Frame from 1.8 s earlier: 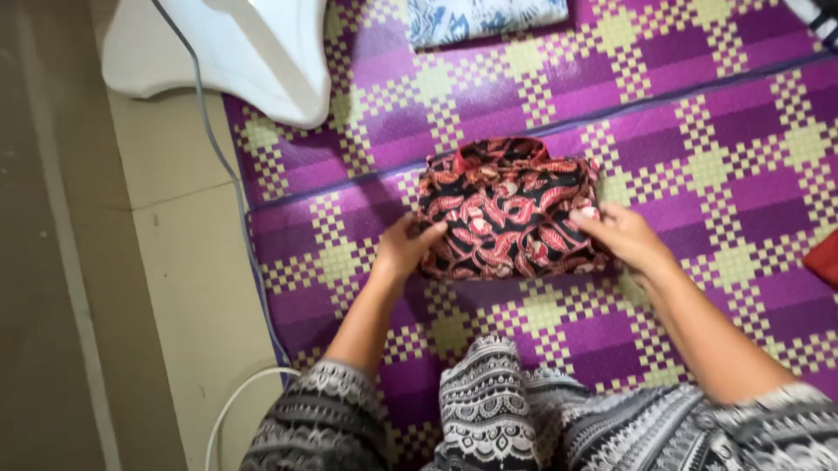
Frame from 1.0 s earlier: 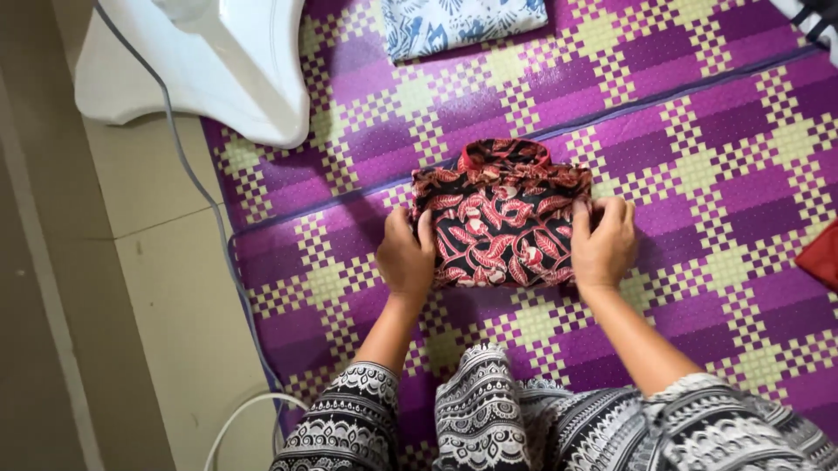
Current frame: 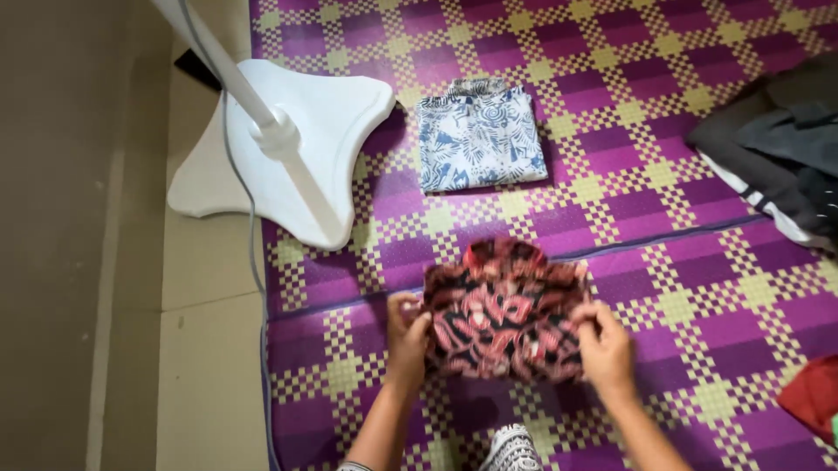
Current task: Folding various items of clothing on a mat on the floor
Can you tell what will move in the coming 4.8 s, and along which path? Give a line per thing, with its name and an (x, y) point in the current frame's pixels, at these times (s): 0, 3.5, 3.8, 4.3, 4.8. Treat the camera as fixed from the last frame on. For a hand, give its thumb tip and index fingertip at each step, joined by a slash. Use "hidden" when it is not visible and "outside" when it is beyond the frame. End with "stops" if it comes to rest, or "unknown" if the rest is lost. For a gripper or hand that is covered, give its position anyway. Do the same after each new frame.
red and black patterned shirt: (505, 318) (460, 132) stops
dark gray shirt with neon collar band: (794, 133) outside outside hidden hidden
left hand: (428, 318)/(418, 304) (569, 239)/(567, 189) (755, 231)/(732, 170) (769, 232)/(781, 213) outside
right hand: (583, 324)/(573, 322) outside outside unknown

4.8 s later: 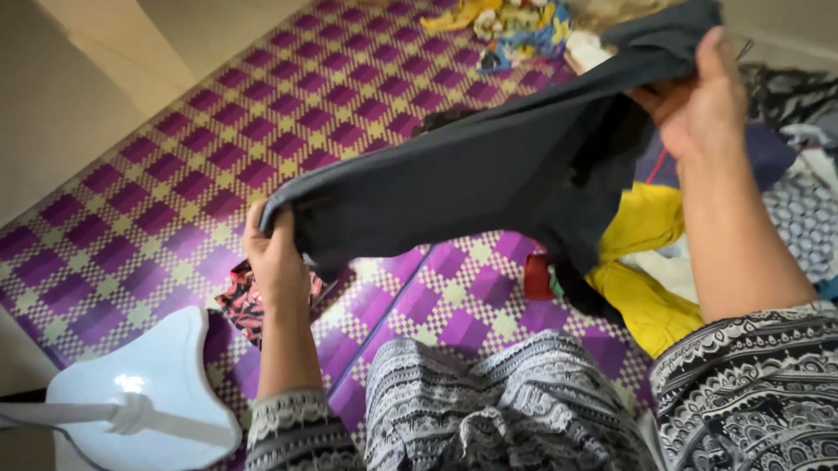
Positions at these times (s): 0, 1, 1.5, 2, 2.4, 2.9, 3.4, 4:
dark gray shirt with neon collar band: (504, 170) (527, 238) (537, 235) (572, 259) (582, 275) (555, 252) (545, 262) (581, 280)
left hand: (298, 211)/(292, 218) (559, 298)/(554, 288) (552, 276)/(547, 270) (505, 253)/(501, 249) (517, 311)/(526, 299) (613, 330)/(601, 303) (584, 330)/(572, 312) (583, 293)/(560, 259)
right hand: (717, 33)/(682, 26) (565, 295)/(564, 297) (570, 294)/(580, 285) (680, 238)/(693, 226) (752, 271)/(754, 260) (622, 316)/(606, 279) (617, 337)/(601, 313) (613, 281)/(610, 266)

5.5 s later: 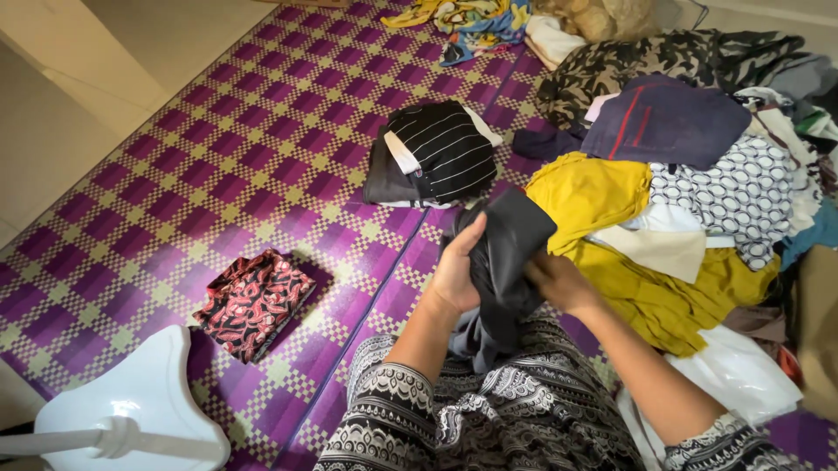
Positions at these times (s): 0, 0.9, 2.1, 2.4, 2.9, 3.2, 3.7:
dark gray shirt with neon collar band: (503, 268) (501, 220) (449, 266) (483, 261) (475, 267) (476, 258) (499, 245)
left hand: (483, 219)/(514, 234) (422, 253)/(416, 250) (426, 218)/(443, 226) (469, 277)/(460, 257) (432, 222)/(474, 232) (434, 221)/(478, 226) (395, 240)/(406, 247)
right hand: (520, 263)/(523, 261) (635, 120)/(642, 104) (486, 249)/(476, 241) (513, 193)/(505, 185) (524, 217)/(521, 228) (489, 286)/(484, 272) (669, 146)/(649, 135)

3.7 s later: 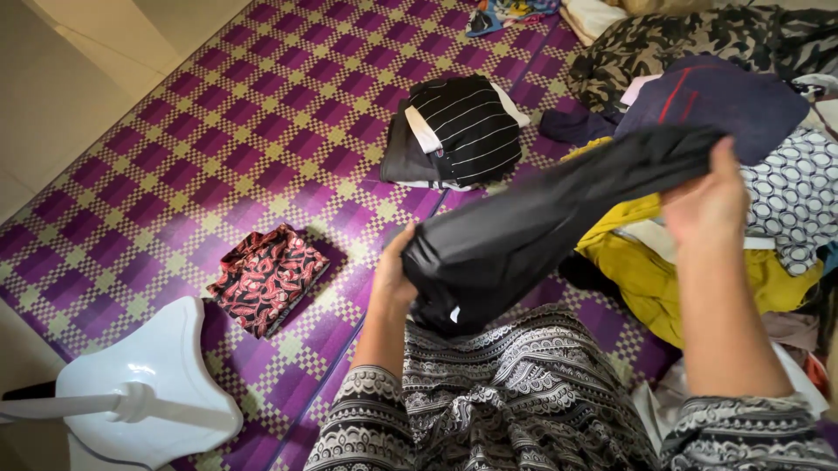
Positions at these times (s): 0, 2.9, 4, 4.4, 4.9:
dark gray shirt with neon collar band: (524, 235) (483, 150) (467, 239) (461, 228) (452, 209)
left hand: (414, 225)/(426, 232) (327, 307)/(339, 300) (427, 280)/(415, 264) (426, 252)/(405, 228) (429, 248)/(405, 229)
right hand: (720, 139)/(699, 125) (723, 154)/(714, 149) (512, 190)/(505, 187) (448, 166)/(444, 159) (461, 126)/(462, 128)

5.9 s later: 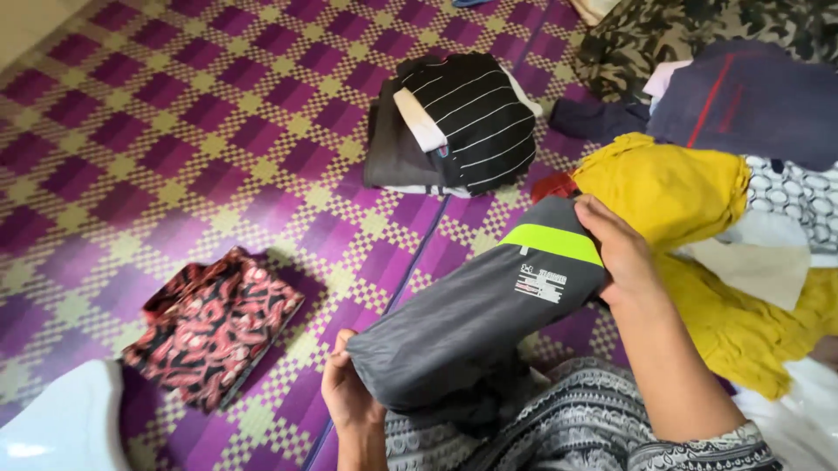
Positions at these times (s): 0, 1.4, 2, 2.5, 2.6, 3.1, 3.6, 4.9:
dark gray shirt with neon collar band: (478, 321) (530, 422) (528, 426) (531, 433) (549, 422) (690, 377) (669, 386) (509, 388)
left hand: (349, 354)/(351, 356) (362, 466)/(365, 458) (358, 454)/(362, 447) (417, 397)/(396, 379) (479, 403)/(458, 384) (616, 319)/(621, 297) (608, 248)/(631, 197) (265, 281)/(291, 214)
right hand: (578, 209)/(580, 213) (651, 305)/(658, 307) (655, 320)/(666, 333) (651, 314)/(653, 322) (665, 302)/(670, 314) outside (824, 234)/outside (741, 297)/(640, 279)

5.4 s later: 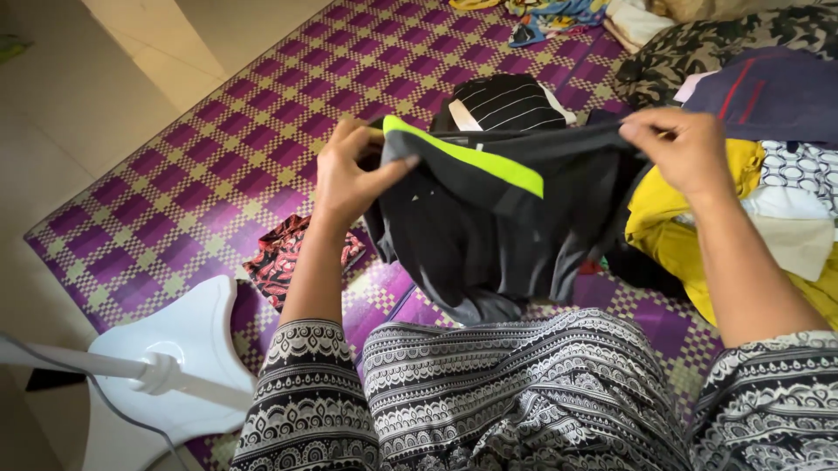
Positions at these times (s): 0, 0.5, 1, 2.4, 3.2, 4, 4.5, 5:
dark gray shirt with neon collar band: (491, 216) (514, 207) (498, 208) (456, 260) (516, 203) (377, 155) (475, 220) (478, 218)
left hand: (411, 159)/(391, 148) (391, 177)/(397, 157) (361, 174)/(355, 173) (400, 286)/(398, 289) (319, 203)/(284, 174) (207, 220)/(172, 185) (482, 304)/(479, 282) (492, 300)/(483, 286)
right hand: (626, 127)/(626, 121) (673, 57)/(672, 58) (674, 125)/(652, 101) (552, 274)/(563, 282) (678, 127)/(674, 118) unknown

